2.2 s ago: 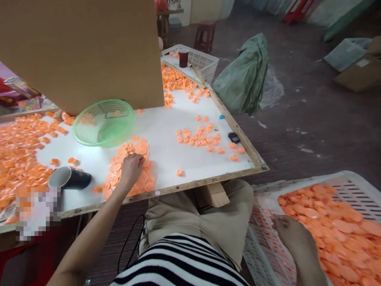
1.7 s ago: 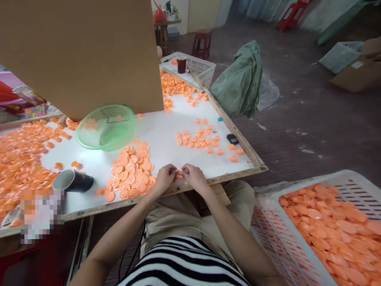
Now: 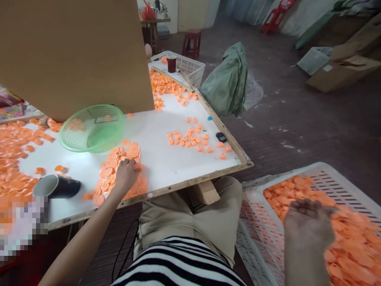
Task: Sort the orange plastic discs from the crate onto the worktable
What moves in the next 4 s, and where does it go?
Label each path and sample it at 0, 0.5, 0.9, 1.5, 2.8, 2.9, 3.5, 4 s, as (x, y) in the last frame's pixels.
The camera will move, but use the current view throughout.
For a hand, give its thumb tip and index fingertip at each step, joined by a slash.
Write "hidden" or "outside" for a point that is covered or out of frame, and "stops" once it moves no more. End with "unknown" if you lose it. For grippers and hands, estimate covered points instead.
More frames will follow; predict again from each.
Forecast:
orange plastic disc: hidden (148, 170) (165, 167) (167, 163) (229, 162) (299, 183) hidden hidden
small orange plastic cap: (222, 156) (197, 161) (175, 163) (168, 168) hidden hidden hidden hidden
left hand: (138, 168)/(136, 166) (148, 170)/(147, 171) (165, 166)/(163, 166) (171, 162)/(166, 165) (174, 161)/(172, 158) (169, 152)/(168, 147) (166, 167)/(166, 157) (139, 154)/(139, 155)
right hand: (306, 196)/(297, 200) (199, 161)/(195, 157) (173, 163)/(171, 162) (171, 165)/(171, 166) (231, 169)/(230, 173) (291, 188)/(289, 191) (222, 171)/(222, 172) (205, 167)/(204, 169)

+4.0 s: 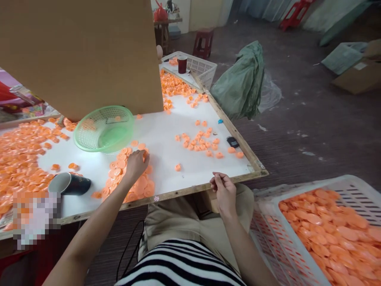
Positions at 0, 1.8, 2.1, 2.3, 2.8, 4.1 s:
orange plastic disc: (145, 155) (214, 168) hidden hidden hidden hidden
left hand: (147, 155)/(147, 156) (186, 168)/(181, 168) (185, 168)/(181, 170) (183, 170)/(181, 172) (177, 171)/(178, 171) (147, 171)/(142, 167)
right hand: (216, 174)/(214, 175) (206, 168)/(206, 168) unknown

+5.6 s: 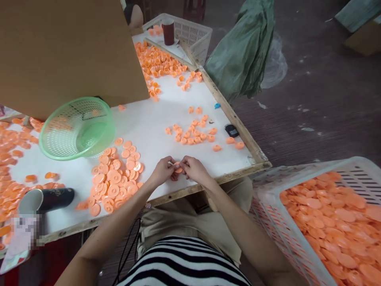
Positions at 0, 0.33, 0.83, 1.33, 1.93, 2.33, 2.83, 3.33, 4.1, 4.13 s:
orange plastic disc: (177, 164) (177, 166) (206, 170) hidden hidden hidden hidden hidden hidden hidden
bunch of small orange caps: (179, 133) (179, 133) (179, 133) (186, 137) (170, 159) stops
orange plastic disc: hidden hidden hidden hidden hidden hidden (136, 169) (154, 172) (170, 170) (170, 169)
left hand: (183, 164)/(176, 166) (182, 165)/(176, 165) (179, 161)/(177, 161) (184, 143)/(186, 133) (164, 167)/(159, 152) (140, 174)/(136, 169) (138, 169)/(139, 168) (154, 173)/(153, 172) (173, 170)/(168, 172) (173, 171)/(168, 172)
right hand: (180, 164)/(181, 168) (180, 166)/(180, 167) (210, 168)/(210, 172) (293, 197)/(284, 194) (218, 175)/(215, 168) (195, 173)/(192, 170) (184, 172)/(182, 171) (173, 173)/(169, 169) (171, 170)/(174, 172) (171, 170)/(174, 171)

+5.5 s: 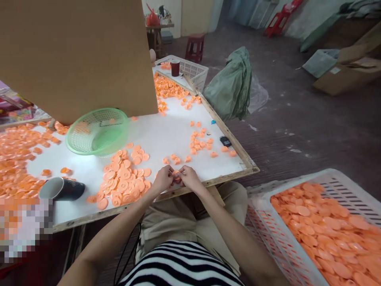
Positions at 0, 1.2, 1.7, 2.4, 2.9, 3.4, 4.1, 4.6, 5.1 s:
orange plastic disc: (176, 174) (333, 192) hidden hidden hidden hidden hidden hidden hidden
orange plastic disc: hidden hidden (159, 179) (169, 174) (171, 175) (172, 176) (176, 175) hidden hidden
small orange plastic cap: (166, 160) (165, 161) (167, 168) (171, 179) (171, 181) (172, 180) hidden hidden hidden
left hand: (176, 175)/(174, 175) (160, 166)/(163, 159) (160, 182)/(158, 176) (170, 176)/(168, 174) (174, 176)/(170, 177) (174, 179)/(170, 176) (174, 178)/(173, 175) (131, 160)/(129, 156) (164, 167)/(165, 165)
right hand: (178, 173)/(179, 173) (317, 192)/(325, 188) (258, 179)/(257, 175) (174, 176)/(171, 175) (173, 177)/(172, 177) (173, 177)/(173, 176) (178, 171)/(181, 172) unknown

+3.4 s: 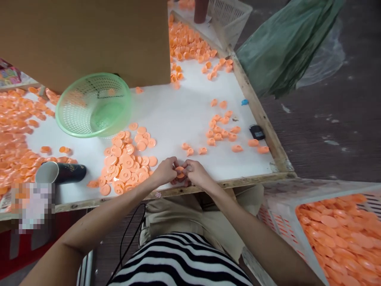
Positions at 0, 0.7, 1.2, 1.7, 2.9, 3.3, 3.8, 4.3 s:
small orange plastic cap: hidden hidden hidden (175, 165) (188, 169) (183, 172) stops
left hand: (183, 174)/(178, 170) (183, 174)/(182, 170) (132, 145)/(130, 140) (172, 159)/(173, 157) (179, 166)/(177, 166) (185, 166)/(181, 168) (188, 168)/(182, 167) (192, 171)/(182, 166)
right hand: (181, 171)/(181, 170) (189, 168)/(192, 168) unknown

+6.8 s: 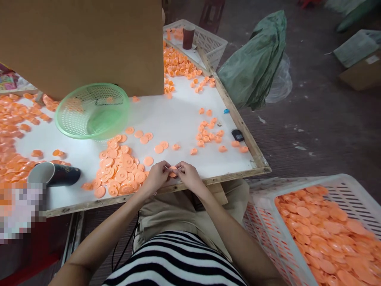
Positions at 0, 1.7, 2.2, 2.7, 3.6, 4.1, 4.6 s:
bunch of small orange caps: (205, 132) (205, 132) (203, 133) (183, 147) (188, 149) stops
left hand: (172, 169)/(172, 171) (174, 175)/(175, 174) (170, 173)/(173, 175) (171, 173)/(174, 175) (166, 162)/(162, 160) (175, 165)/(172, 166) (177, 162)/(170, 162)

